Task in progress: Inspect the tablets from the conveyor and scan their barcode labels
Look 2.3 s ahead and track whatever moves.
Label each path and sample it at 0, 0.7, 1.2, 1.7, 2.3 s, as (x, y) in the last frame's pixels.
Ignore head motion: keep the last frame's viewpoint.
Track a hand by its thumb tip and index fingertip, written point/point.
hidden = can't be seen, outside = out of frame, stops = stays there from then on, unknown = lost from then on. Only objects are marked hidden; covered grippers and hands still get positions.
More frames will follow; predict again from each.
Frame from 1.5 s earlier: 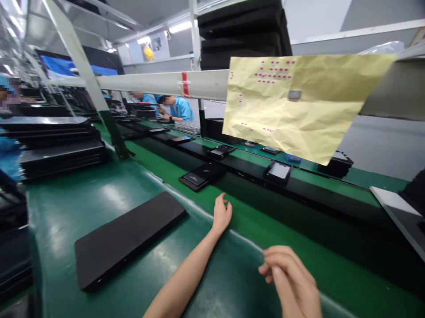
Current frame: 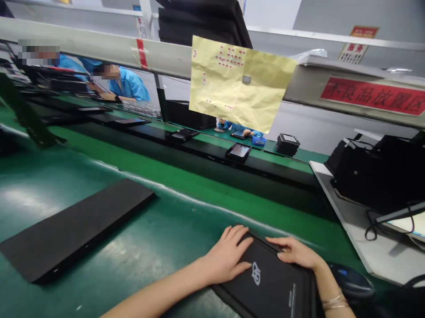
black tablet with logo: (269, 278) (261, 273) (242, 252) stops
left hand: (248, 271)/(253, 243) outside/(241, 245) (223, 234)/(221, 232) (221, 235)/(218, 234) (221, 233)/(223, 231)
right hand: (276, 254)/(265, 240) (256, 248)/(260, 244) (248, 277)/(242, 286) (231, 234)/(228, 231) (230, 233)/(225, 231)

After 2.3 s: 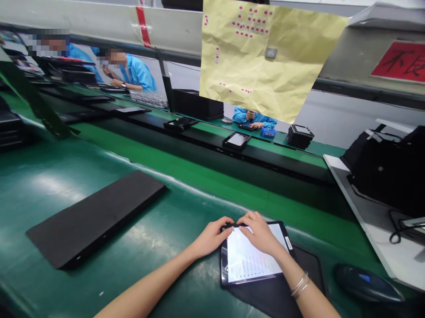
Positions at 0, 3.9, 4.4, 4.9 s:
black tablet with logo: (256, 253) (384, 247) (357, 254) (353, 248)
left hand: (234, 229)/(235, 226) (261, 201)/(254, 196) (266, 205)/(260, 207) (267, 210)/(254, 191)
right hand: (242, 228)/(237, 225) outside/(421, 258) outside/(386, 260) outside/(403, 245)

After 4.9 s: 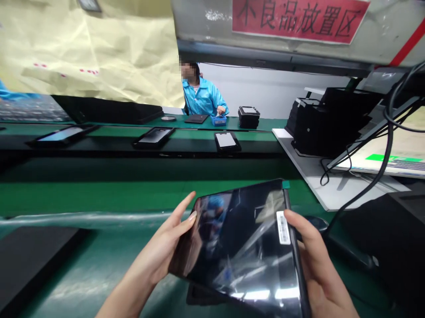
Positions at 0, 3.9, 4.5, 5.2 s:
corded barcode scanner: (316, 225) (316, 225) (301, 250) (313, 224)
left hand: (202, 216)/(194, 196) (215, 240)/(208, 217) (215, 236)/(209, 218) unknown

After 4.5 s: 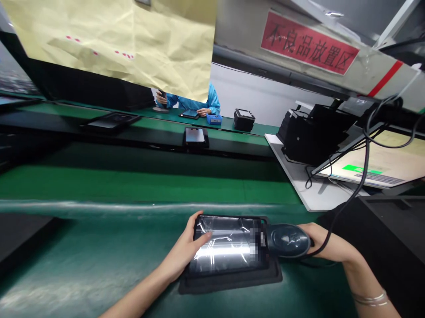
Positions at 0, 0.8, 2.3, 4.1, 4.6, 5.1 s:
black foam tray: (232, 263) hidden outside outside stops
corded barcode scanner: (290, 240) (293, 221) stops
black tablet with logo: outside outside outside outside (62, 156) (120, 171)
black foam tray: outside outside outside outside (69, 162) (124, 179)
right hand: (298, 251)/(286, 240) (337, 222)/(331, 214) unknown

